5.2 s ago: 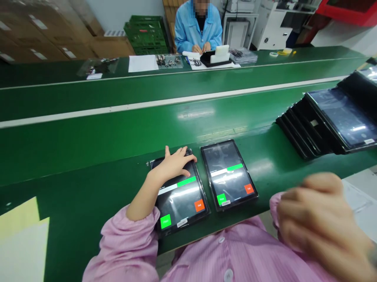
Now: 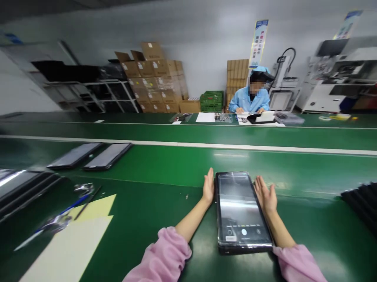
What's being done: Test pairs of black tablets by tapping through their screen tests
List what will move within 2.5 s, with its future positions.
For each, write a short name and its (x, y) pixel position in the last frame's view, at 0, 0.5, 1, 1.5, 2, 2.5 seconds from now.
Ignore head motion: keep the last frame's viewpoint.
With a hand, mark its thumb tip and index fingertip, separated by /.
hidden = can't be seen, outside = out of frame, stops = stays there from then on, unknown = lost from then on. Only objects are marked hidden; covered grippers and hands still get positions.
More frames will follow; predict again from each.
black tablet: (242, 210) (234, 213) (232, 215) (233, 217) stops
left hand: (206, 171)/(213, 166) (204, 172)/(210, 166) (202, 175)/(208, 169) (204, 186)/(210, 178) (203, 169)/(217, 168) (209, 172)/(216, 168)
right hand: (268, 181)/(251, 173) (263, 182)/(249, 173) (263, 183)/(251, 173) (260, 190)/(252, 180) (259, 179)/(247, 172) (258, 179)/(246, 171)

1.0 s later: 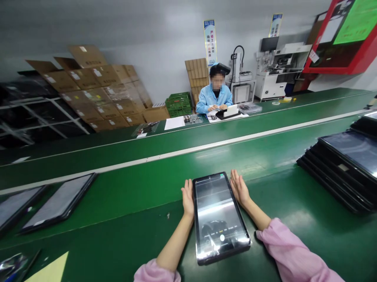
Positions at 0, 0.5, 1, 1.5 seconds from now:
left hand: (180, 187)/(187, 178) (185, 197)/(190, 187) (180, 180)/(195, 174) (185, 182)/(194, 174)
right hand: (239, 175)/(228, 169) (238, 183)/(230, 175) (235, 173)/(224, 168) (233, 173)/(223, 168)

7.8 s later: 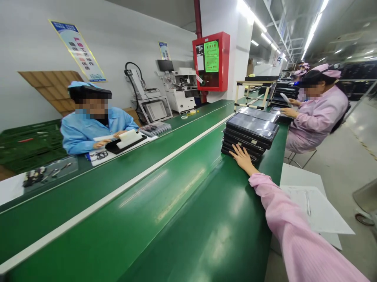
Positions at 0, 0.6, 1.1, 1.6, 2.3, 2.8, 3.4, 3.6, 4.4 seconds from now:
stack of black tablets: (250, 139) (252, 133) (215, 167) stops
black tablet: outside outside outside (73, 272) outside outside stops
right hand: (235, 157)/(228, 152) (242, 149)/(236, 146) (226, 164)/(225, 164) outside outside outside outside outside outside

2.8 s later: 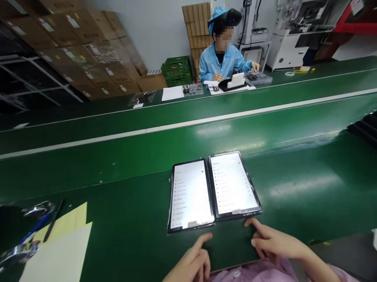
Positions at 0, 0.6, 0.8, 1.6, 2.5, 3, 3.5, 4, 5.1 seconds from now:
left hand: (206, 246)/(213, 239) (198, 202)/(192, 188) (180, 184)/(176, 172) (173, 192)/(166, 174) (175, 186)/(166, 172) (199, 170)/(202, 161) (200, 171)/(204, 160) (196, 164)/(198, 165) (199, 152)/(200, 161)
right hand: (248, 240)/(245, 234) (230, 191)/(230, 191) (238, 183)/(234, 186) (243, 183)/(234, 183) (245, 179)/(236, 167) (242, 152)/(232, 152) (241, 152)/(232, 154) (242, 151)/(232, 157) (241, 147)/(236, 148)

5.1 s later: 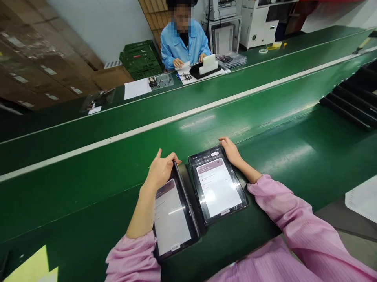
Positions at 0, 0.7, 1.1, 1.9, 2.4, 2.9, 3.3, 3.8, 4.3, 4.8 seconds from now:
left hand: (173, 158)/(179, 165) (183, 164)/(189, 160) (174, 169)/(176, 156) (169, 166)/(170, 153) (182, 194)/(179, 162) (183, 194)/(178, 161) (189, 183)/(189, 173) (188, 182)/(188, 173) (187, 182)/(188, 172) (184, 178)/(188, 172)
right hand: (222, 140)/(217, 142) (222, 131)/(214, 143) (215, 141)/(212, 146) (224, 147)/(224, 136) (223, 169)/(225, 146) (230, 160)/(228, 153) (226, 161)/(226, 156) stops

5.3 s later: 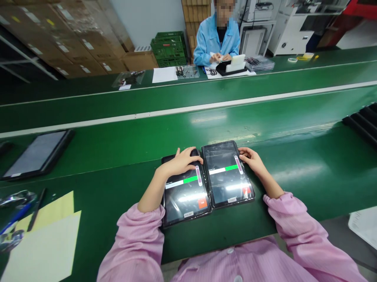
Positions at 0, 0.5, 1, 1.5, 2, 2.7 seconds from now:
left hand: (194, 166)/(201, 164) (195, 165)/(201, 163) (196, 165)/(200, 160) (196, 165)/(200, 150) (175, 185)/(178, 153) (167, 217)/(191, 172)
right hand: (239, 156)/(237, 150) (239, 156)/(238, 151) (238, 156)/(238, 152) (238, 156)/(238, 151) (239, 156)/(238, 151) (247, 163)/(235, 167)

